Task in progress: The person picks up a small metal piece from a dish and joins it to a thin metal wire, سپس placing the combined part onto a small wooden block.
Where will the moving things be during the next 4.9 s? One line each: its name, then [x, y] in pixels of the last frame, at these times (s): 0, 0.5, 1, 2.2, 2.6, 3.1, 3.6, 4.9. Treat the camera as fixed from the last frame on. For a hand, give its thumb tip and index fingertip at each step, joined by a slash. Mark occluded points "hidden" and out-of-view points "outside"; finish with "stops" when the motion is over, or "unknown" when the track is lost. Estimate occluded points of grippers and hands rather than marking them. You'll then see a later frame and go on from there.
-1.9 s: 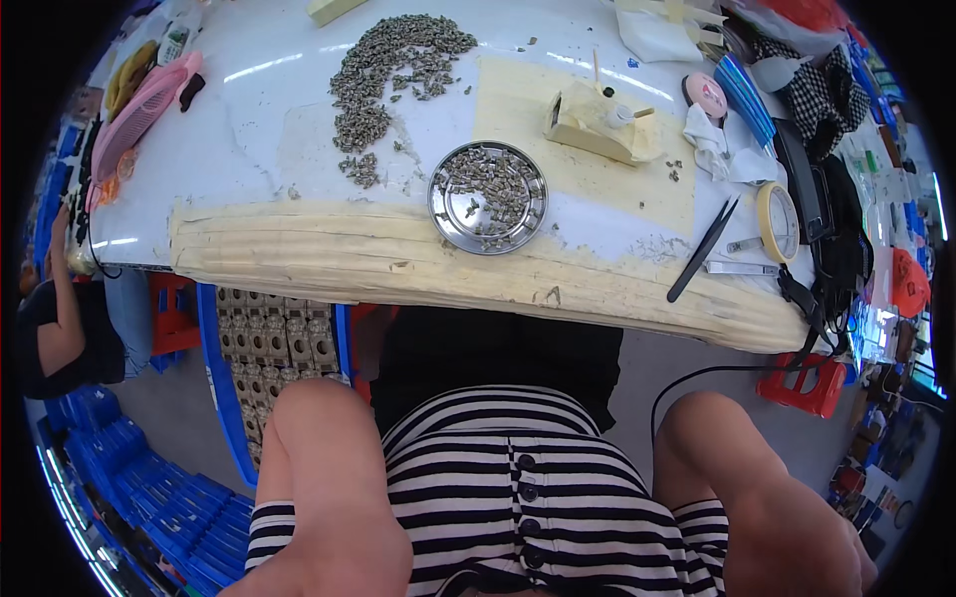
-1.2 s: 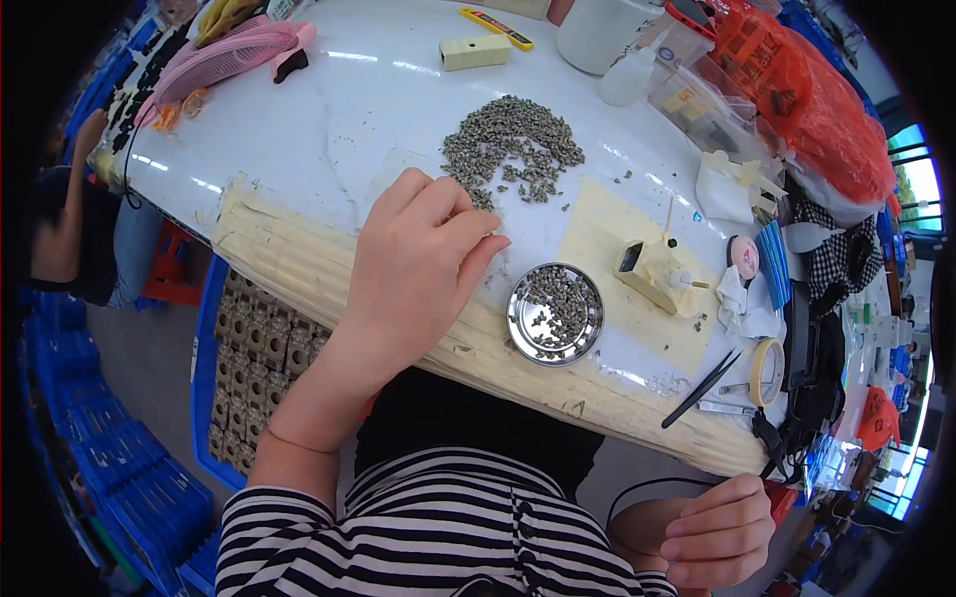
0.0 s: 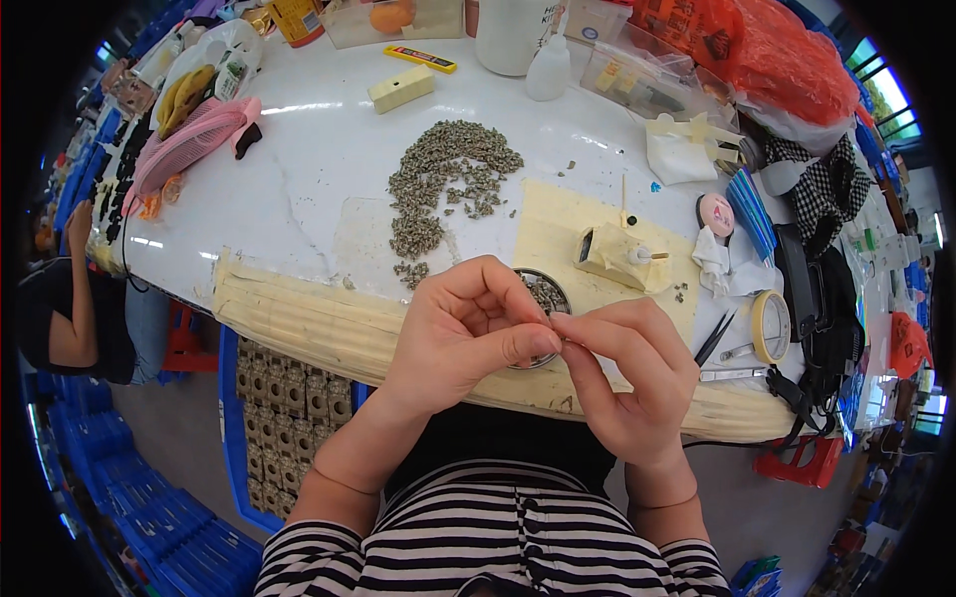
small metal piece: [553, 324] [575, 320] [572, 323] [562, 326] [557, 332] [570, 337] [568, 338] hidden
left hand: [538, 341]/[530, 313] [548, 340]/[560, 314] [553, 333]/[558, 314] [551, 343]/[558, 325] [549, 349]/[553, 339] [549, 344]/[558, 327] [553, 342]/[560, 323] [557, 350]/[565, 327]
right hand: [565, 344]/[565, 317] [579, 329]/[589, 316] [576, 328]/[586, 311] [569, 334]/[574, 311] [561, 340]/[566, 322] [568, 335]/[576, 329] [571, 338]/[579, 336] [573, 339]/[581, 327]

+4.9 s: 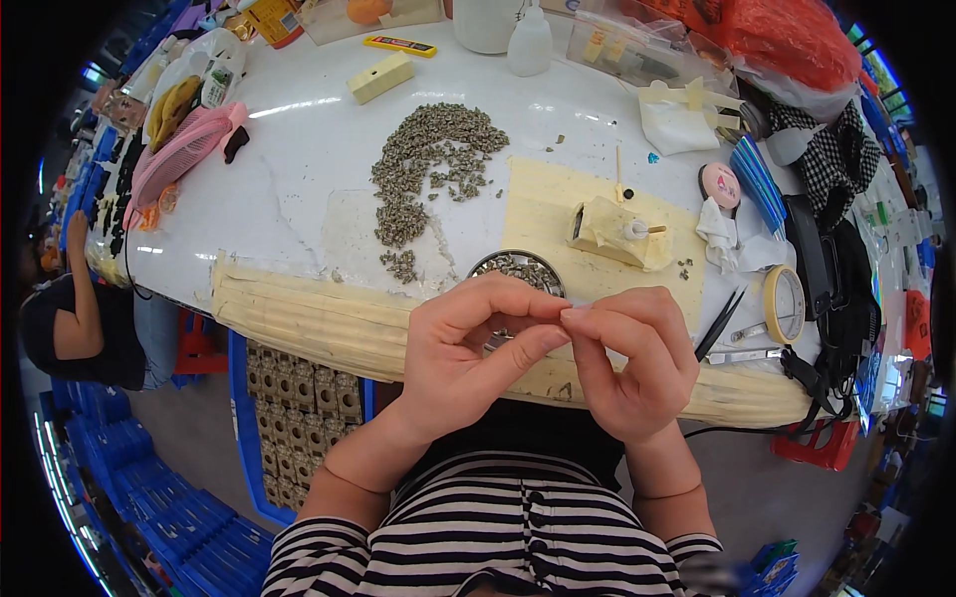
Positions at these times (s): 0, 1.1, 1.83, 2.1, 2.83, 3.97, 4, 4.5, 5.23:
small metal piece: hidden [565, 323] [554, 312] [577, 290] [573, 293] stops
thin wooden applicator stick: [656, 228] [656, 228] [656, 228] [656, 228] [686, 287] [637, 294] [636, 294] [681, 261] [652, 289]
left hand: [549, 335]/[557, 310] [543, 337]/[554, 312] [537, 319]/[542, 302] [551, 293]/[562, 280] [557, 301]/[559, 282] [565, 305]/[571, 287] [565, 305]/[571, 287] [559, 303]/[568, 288] [558, 302]/[563, 287]
right hand: [567, 322]/[572, 310] [564, 324]/[578, 312] [594, 312]/[607, 301] [679, 247]/[693, 230] [686, 281]/[690, 272] [647, 293]/[645, 279] [647, 293]/[644, 279] [688, 264]/[687, 258] [651, 283]/[659, 280]

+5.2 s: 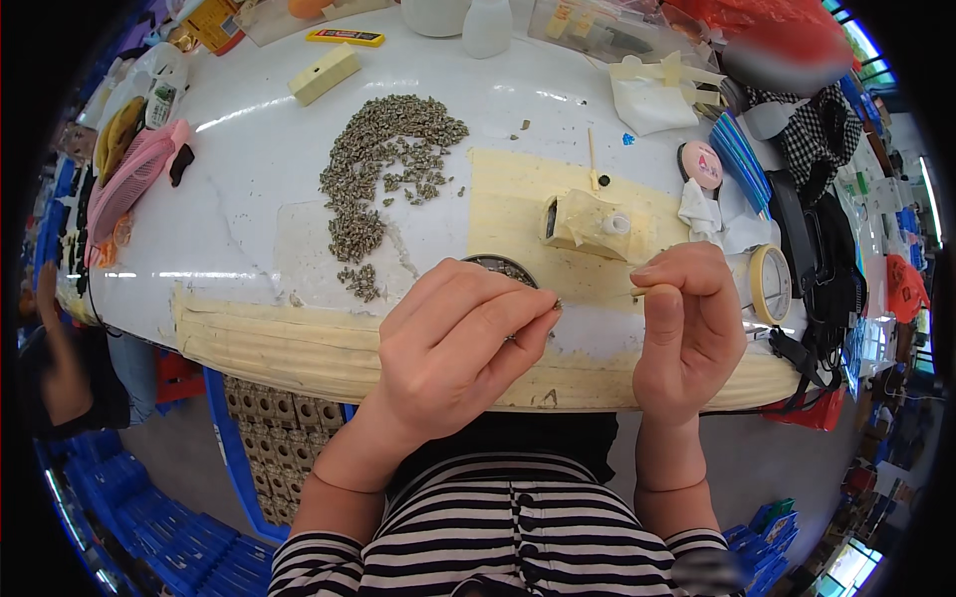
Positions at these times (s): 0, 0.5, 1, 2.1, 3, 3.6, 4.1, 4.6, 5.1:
thin wooden applicator stick: [639, 293] [628, 293] [632, 289] [636, 233] stops
left hand: [536, 308]/[541, 295] [538, 308]/[544, 295] [538, 308]/[544, 295] [538, 321]/[547, 305] [532, 319]/[542, 306] [536, 328]/[544, 309] [533, 326]/[541, 307] [533, 320]/[540, 304] [533, 317]/[543, 302]
right hand: [638, 284]/[646, 280] [622, 286]/[634, 282] [627, 282]/[638, 277] [563, 313]/[557, 311] [552, 332]/[560, 309] [548, 339]/[559, 310] [545, 339]/[554, 305] [548, 344]/[562, 308] [545, 342]/[560, 321]

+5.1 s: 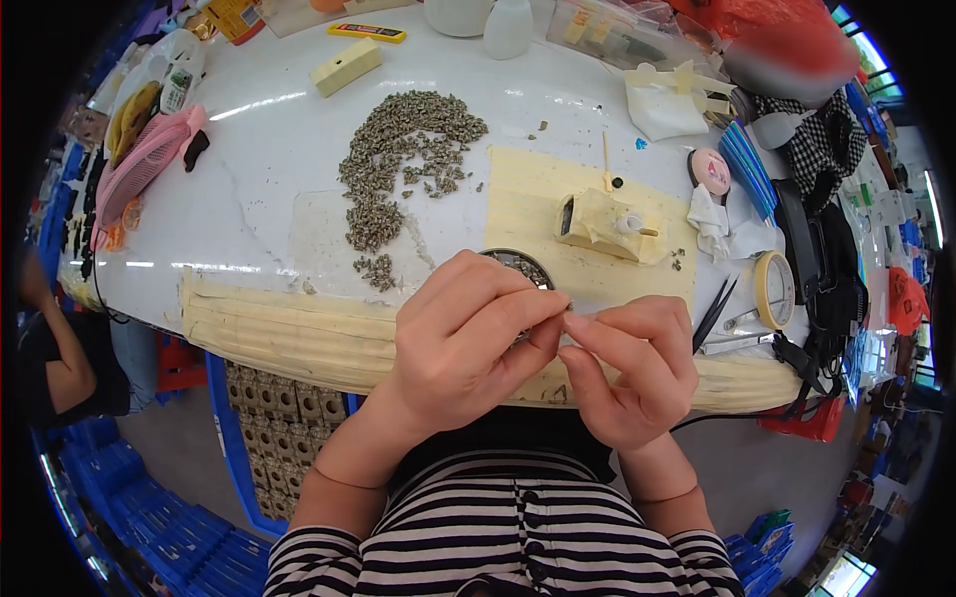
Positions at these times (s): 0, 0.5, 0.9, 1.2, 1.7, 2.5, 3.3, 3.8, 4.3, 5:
small metal piece: [569, 307] [574, 312] [575, 315] [582, 322] [576, 317] [567, 309] [567, 306] [572, 316] [570, 311] [568, 308]
right hand: [559, 337]/[575, 315] [568, 324]/[580, 301] [587, 319]/[579, 309] [576, 326]/[576, 313] [564, 331]/[571, 304] stops

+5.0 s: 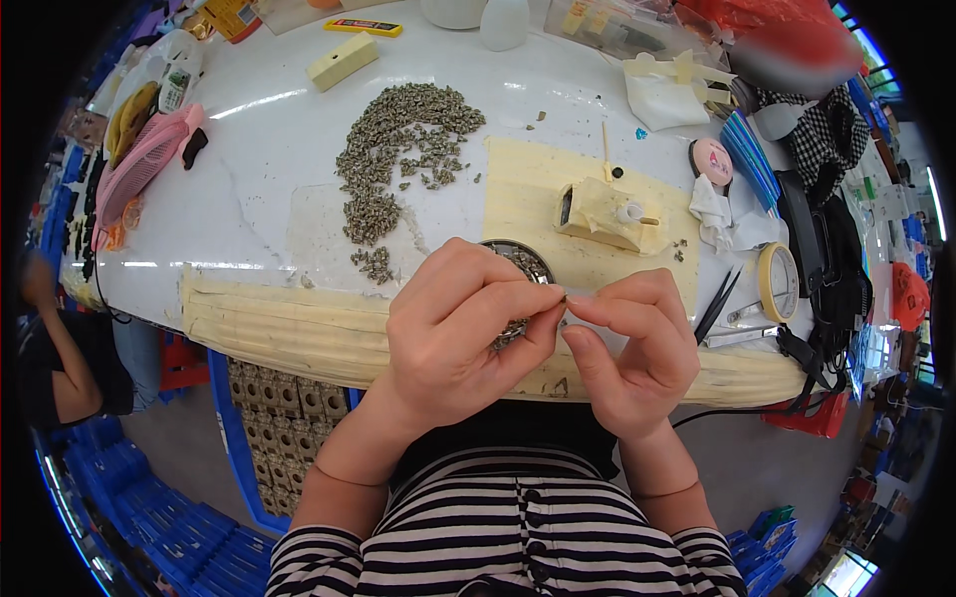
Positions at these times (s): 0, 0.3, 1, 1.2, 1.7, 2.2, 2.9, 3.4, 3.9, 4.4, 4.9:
small metal piece: [566, 298] [574, 308] [568, 301] [571, 306] [588, 315] [566, 297] [568, 296] [573, 301] [582, 309] [578, 309] [567, 299]
left hand: [543, 309]/[552, 292] [543, 318]/[558, 298] [542, 310]/[557, 293] [543, 310]/[559, 293] [543, 327]/[573, 305] [542, 305]/[551, 287] [543, 306]/[556, 288] [545, 307]/[558, 290] [547, 317]/[565, 300] [546, 313]/[560, 296] [542, 303]/[555, 285]

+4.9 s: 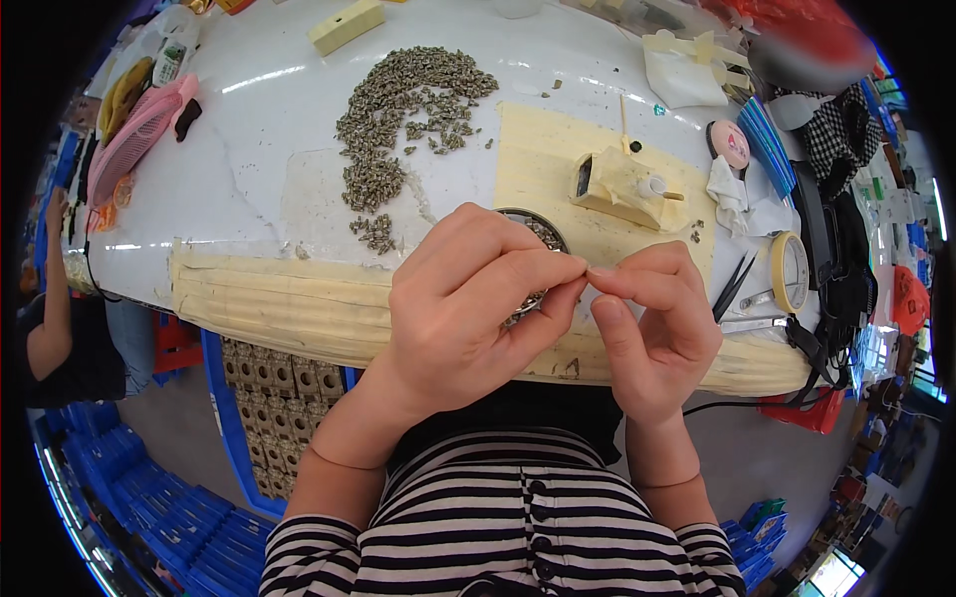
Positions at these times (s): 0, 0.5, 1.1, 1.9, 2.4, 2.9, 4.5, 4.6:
small metal piece: [586, 275] [595, 281] [602, 287] [600, 287] [596, 289] [591, 278] stops
left hand: [557, 278]/[575, 259] [561, 287]/[584, 268] [562, 295]/[589, 273] [563, 293]/[587, 272] [563, 295]/[583, 273] [563, 288]/[582, 266] stops

